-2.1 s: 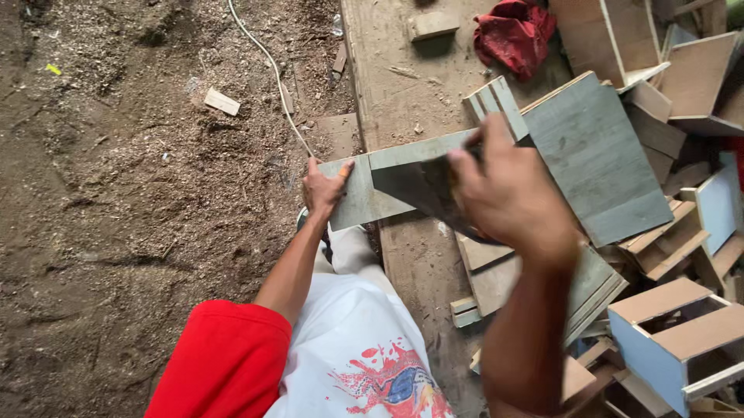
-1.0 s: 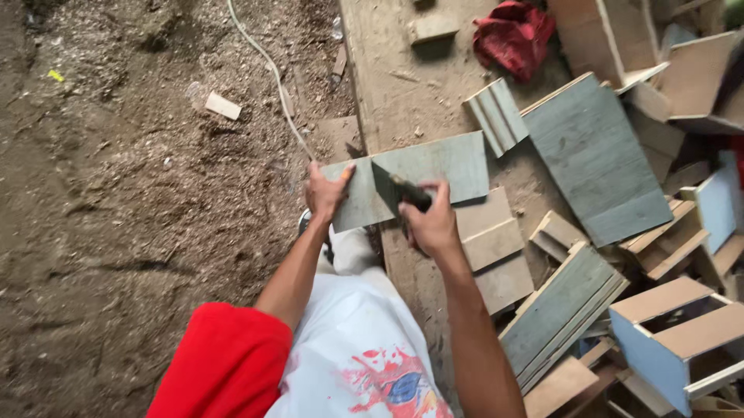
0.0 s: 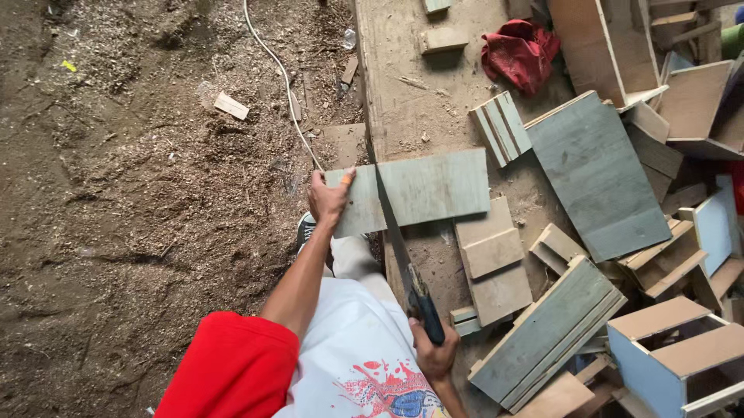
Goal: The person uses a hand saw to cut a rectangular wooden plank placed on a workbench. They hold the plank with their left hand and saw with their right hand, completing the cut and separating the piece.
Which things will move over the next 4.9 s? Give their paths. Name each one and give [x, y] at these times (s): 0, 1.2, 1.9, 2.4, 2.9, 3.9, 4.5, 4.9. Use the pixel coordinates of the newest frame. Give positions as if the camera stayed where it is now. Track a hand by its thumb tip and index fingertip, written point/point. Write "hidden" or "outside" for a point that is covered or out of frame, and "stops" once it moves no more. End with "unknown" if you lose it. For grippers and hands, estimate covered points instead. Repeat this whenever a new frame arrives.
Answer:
hand saw with black handle: [401, 253] [401, 245] [415, 261] [399, 227] [420, 255] [391, 208] [382, 183] [399, 267]
narrow grey-green wooden plank: [409, 192] [402, 168] [405, 161] [403, 167] [404, 173] [405, 177] [405, 178] [400, 182]
left hand: [354, 168]/[330, 177] [350, 168]/[328, 159] [353, 161]/[326, 152] [352, 167]/[325, 157] [353, 172]/[327, 165] [352, 170]/[328, 165] [351, 178]/[324, 173] [350, 177]/[327, 172]
right hand: [415, 318]/[416, 325] [413, 310]/[421, 326] [433, 336]/[437, 349] [413, 278]/[419, 291] [434, 312]/[445, 329] [394, 266]/[405, 280] [390, 239]/[395, 249] [409, 337]/[415, 350]

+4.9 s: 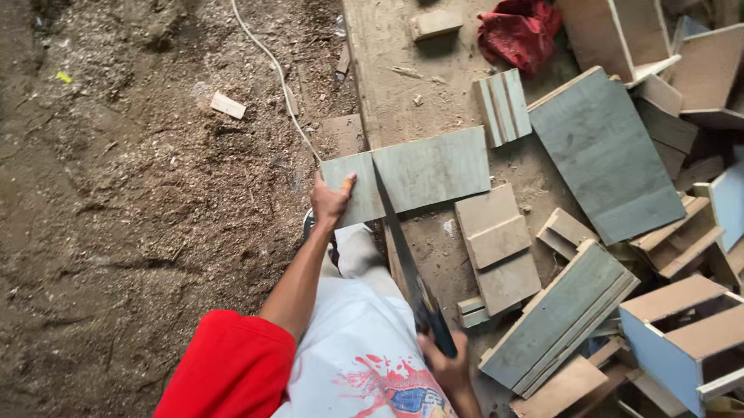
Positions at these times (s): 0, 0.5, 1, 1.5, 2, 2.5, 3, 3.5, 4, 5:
hand saw with black handle: [408, 262] [401, 236] [383, 176] [409, 249] [406, 241] [389, 186] [395, 206] [408, 240] [418, 271] [442, 219]
left hand: [355, 173]/[332, 169] [356, 171]/[329, 168] [355, 172]/[331, 168] [358, 176]/[333, 172] [362, 177]/[324, 170] [362, 183]/[328, 180] [360, 189]/[333, 184] [357, 179]/[333, 177] [360, 178]/[327, 172] [359, 175]/[334, 171]
right hand: [420, 333]/[427, 346] [404, 300]/[416, 315] [391, 234]/[398, 247] [422, 316]/[432, 333] [413, 306]/[423, 317] [395, 235]/[403, 244] [406, 261]/[419, 271] [418, 294]/[430, 307] [435, 346]/[445, 351] [470, 234]/[484, 224]

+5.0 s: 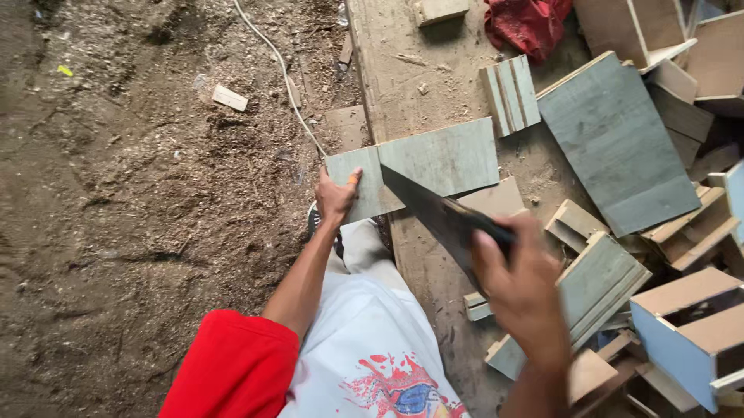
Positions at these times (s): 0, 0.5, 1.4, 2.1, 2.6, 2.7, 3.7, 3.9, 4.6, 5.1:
hand saw with black handle: [442, 219] [434, 204] [446, 190] [398, 171] [397, 179] [406, 178] [384, 172] [392, 167] [392, 177] [409, 214]
right hand: [471, 235]/[486, 224] [457, 196]/[473, 182] [479, 167]/[495, 153] [403, 163]/[416, 149] [412, 166]/[423, 157] [417, 163]/[428, 154] [395, 163]/[414, 145] [387, 170]/[403, 165] [406, 226]/[414, 233] [425, 240]/[443, 217]

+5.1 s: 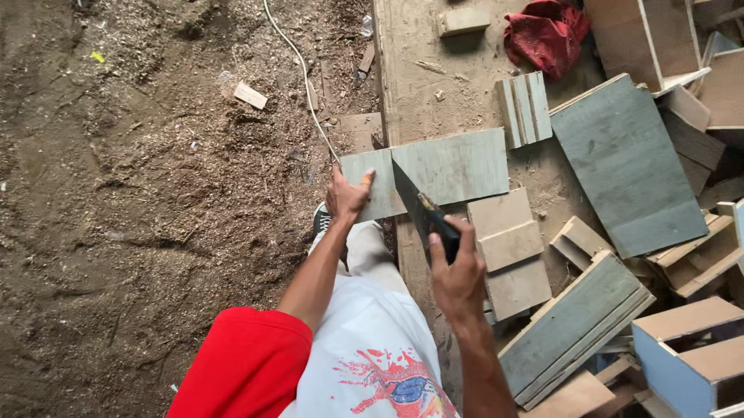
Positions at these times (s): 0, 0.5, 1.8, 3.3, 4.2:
narrow grey-green wooden plank: [425, 173] [421, 180] [426, 196] [433, 192] [427, 200]
left hand: [373, 174]/[338, 166] [371, 178]/[340, 173] [375, 182]/[347, 177] [384, 185]/[351, 176] [379, 194]/[352, 192]
right hand: [435, 236]/[453, 216] [422, 249]/[437, 238] [418, 271]/[429, 280] [443, 262]/[452, 272] [431, 254]/[437, 264]

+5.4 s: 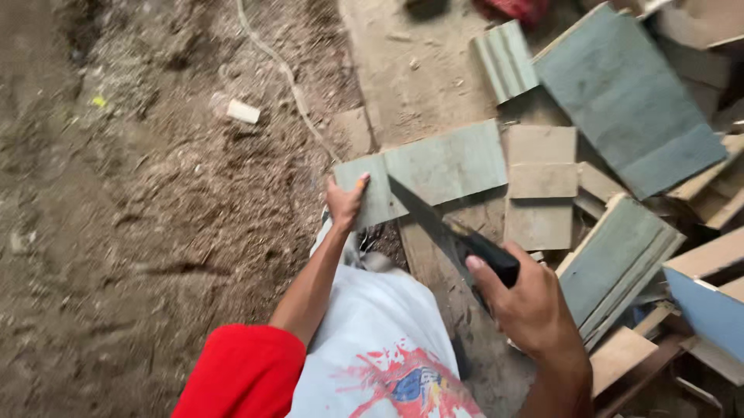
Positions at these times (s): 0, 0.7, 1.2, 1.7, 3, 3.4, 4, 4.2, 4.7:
hand saw with black handle: [442, 232] [449, 232] [444, 220] [411, 193] [425, 208] [403, 189] [419, 192] [410, 180] [417, 189]
right hand: [469, 256]/[479, 267] [478, 262]/[482, 273] [472, 245]/[483, 260] [424, 200]/[439, 208] [450, 215]/[457, 222] [408, 184]/[421, 191] [434, 194]/[444, 201] [412, 186]/[421, 193] [430, 194]/[435, 208]

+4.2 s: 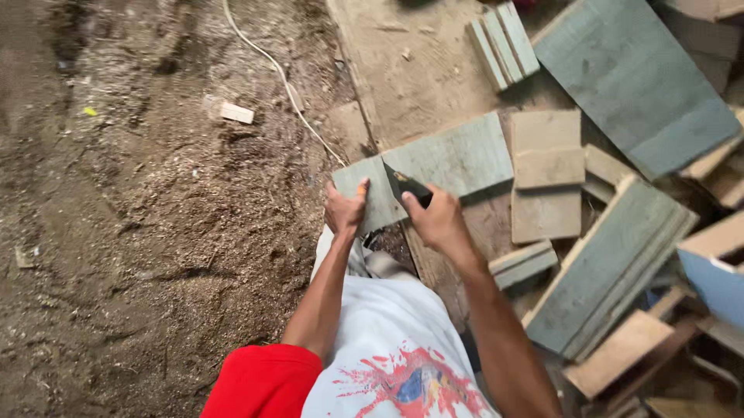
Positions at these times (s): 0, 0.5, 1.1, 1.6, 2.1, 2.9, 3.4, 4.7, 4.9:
hand saw with black handle: [403, 186] [411, 196] [426, 207] [462, 233] [455, 222] [451, 225] [452, 231] [461, 248] [420, 213]
right hand: [406, 192]/[416, 198] [424, 200]/[431, 213] [440, 215]/[451, 225] [497, 251]/[512, 274] [478, 237]/[491, 253] [488, 238]/[494, 255] [483, 239]/[497, 266] [493, 256]/[508, 283] [434, 221]/[444, 231]

